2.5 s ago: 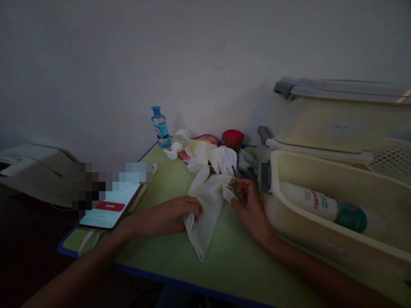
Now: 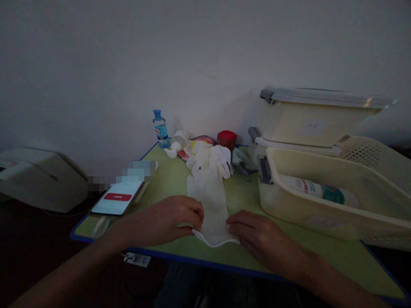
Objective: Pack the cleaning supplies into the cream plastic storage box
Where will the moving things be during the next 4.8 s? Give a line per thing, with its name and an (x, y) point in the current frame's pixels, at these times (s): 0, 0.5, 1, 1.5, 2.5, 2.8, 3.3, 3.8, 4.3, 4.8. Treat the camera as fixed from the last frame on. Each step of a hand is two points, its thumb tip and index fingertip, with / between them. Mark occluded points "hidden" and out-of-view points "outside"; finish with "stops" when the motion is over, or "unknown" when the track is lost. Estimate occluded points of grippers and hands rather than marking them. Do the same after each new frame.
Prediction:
white latex glove: (211, 202) (209, 214) stops
white latex glove: (199, 153) (202, 153) (205, 110) (213, 188) (221, 194) (224, 159) (212, 169) (209, 169) (216, 149) (209, 205)
left hand: (196, 229)/(200, 238) (201, 148)/(196, 152) (197, 100)/(197, 106) (220, 175)/(222, 160) (210, 191)/(225, 186) (224, 155)/(216, 151) (208, 148)/(199, 144) (201, 145)/(195, 142) (212, 105)/(212, 100) (192, 236)/(197, 241)
right hand: (240, 229)/(230, 236) (222, 218)/(217, 222) (214, 222)/(210, 224) (226, 192)/(223, 173) (227, 187)/(231, 185) (239, 166)/(232, 153) (243, 141)/(248, 156) (240, 139)/(243, 144) (229, 110)/(231, 109) (237, 237)/(236, 243)

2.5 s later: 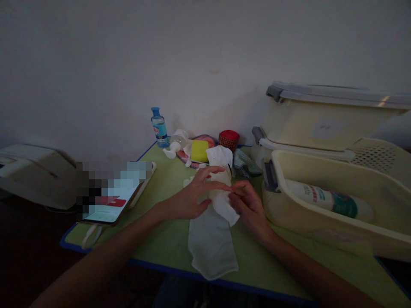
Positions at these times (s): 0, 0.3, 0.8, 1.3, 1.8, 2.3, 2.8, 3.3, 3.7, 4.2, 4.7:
white latex glove: (210, 231) (210, 231) (210, 231) (210, 231) (210, 231) (210, 231) (210, 231) (209, 225) (209, 224) (210, 202) (211, 198)
white latex glove: (222, 198) (225, 163) (211, 173) (208, 174) (216, 151) (208, 211) (207, 217) (209, 219) (208, 219) (208, 199) (209, 198)
left hand: (210, 197)/(226, 193) (225, 161)/(216, 156) (207, 153)/(198, 147) (200, 148)/(193, 144) (212, 103)/(213, 97) (189, 247)/(194, 253) (185, 264)/(207, 259) (194, 264)/(206, 272) (192, 277)/(197, 281) (199, 216)/(204, 215) (200, 226)/(203, 221)
right hand: (228, 193)/(232, 191) (242, 174)/(235, 158) (248, 146)/(253, 162) (244, 143)/(247, 148) (232, 109)/(235, 107) (238, 249)/(237, 258) (235, 259)/(229, 262) (245, 265)/(235, 277) (236, 257)/(234, 267) (233, 217)/(227, 223) (229, 224)/(225, 223)

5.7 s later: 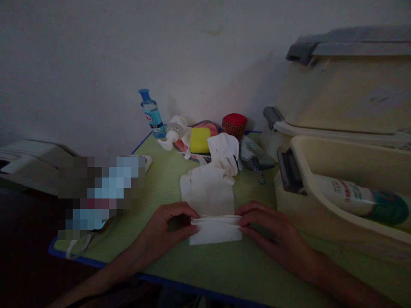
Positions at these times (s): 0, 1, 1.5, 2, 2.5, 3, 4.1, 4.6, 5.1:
white latex glove: (211, 200) (219, 190) (232, 183) (232, 144) (226, 168) (224, 153) (211, 185) (211, 219) (217, 231)
white latex glove: (210, 197) (219, 188) hidden hidden (229, 173) (227, 153) (210, 184) (211, 213) (215, 224)
left hand: (197, 226)/(198, 224) (193, 176)/(194, 172) unknown
right hand: (242, 225)/(240, 230) (269, 201)/(265, 211) unknown

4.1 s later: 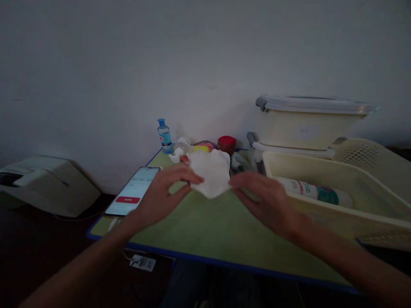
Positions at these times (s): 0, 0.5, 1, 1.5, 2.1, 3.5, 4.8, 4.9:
white latex glove: (211, 174) (211, 206) (214, 214) (213, 205) (212, 198) (213, 204) stops
white latex glove: (211, 172) (211, 203) (214, 211) (212, 203) (211, 195) (213, 201) stops
pink cloth with gray trim: (202, 145) (202, 145) (202, 145) (202, 145) (202, 145) (202, 145) (195, 154) (194, 154)
left hand: (196, 184)/(202, 184) (196, 240)/(202, 247) (203, 259)/(214, 252) (237, 260)/(241, 219) (234, 267)/(236, 235) (207, 162)/(200, 166) (192, 172)/(190, 173) (195, 167)/(192, 168)
right hand: (235, 186)/(229, 187) (235, 244)/(229, 246) (244, 260)/(244, 271) (245, 251)/(244, 266) (212, 207)/(203, 207) (210, 252)/(196, 230) (210, 247)/(196, 231) (210, 247)/(195, 231)

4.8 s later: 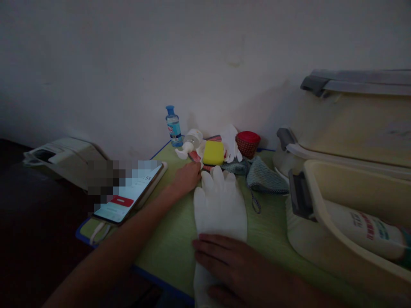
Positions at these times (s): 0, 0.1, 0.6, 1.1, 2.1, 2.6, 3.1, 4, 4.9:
left hand: (200, 172)/(198, 172) (205, 167)/(201, 167) (206, 157)/(205, 159) (210, 175)/(206, 172) (199, 191)/(198, 187) (197, 184)/(200, 182) (196, 186)/(197, 186) stops

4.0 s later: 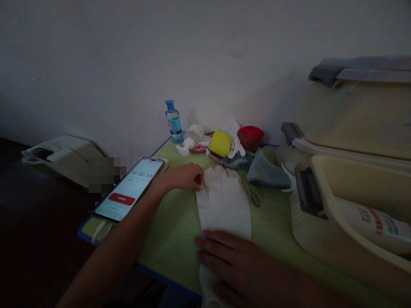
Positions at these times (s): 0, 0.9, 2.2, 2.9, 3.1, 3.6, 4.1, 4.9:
left hand: (199, 188)/(198, 186) (200, 186)/(198, 185) (201, 176)/(201, 177) (209, 169)/(209, 170) (209, 166)/(210, 168) (205, 167)/(207, 169) (206, 169)/(206, 170) (210, 166)/(210, 167)
right hand: (214, 288)/(195, 257) (213, 288)/(196, 259) outside/(192, 257) unknown

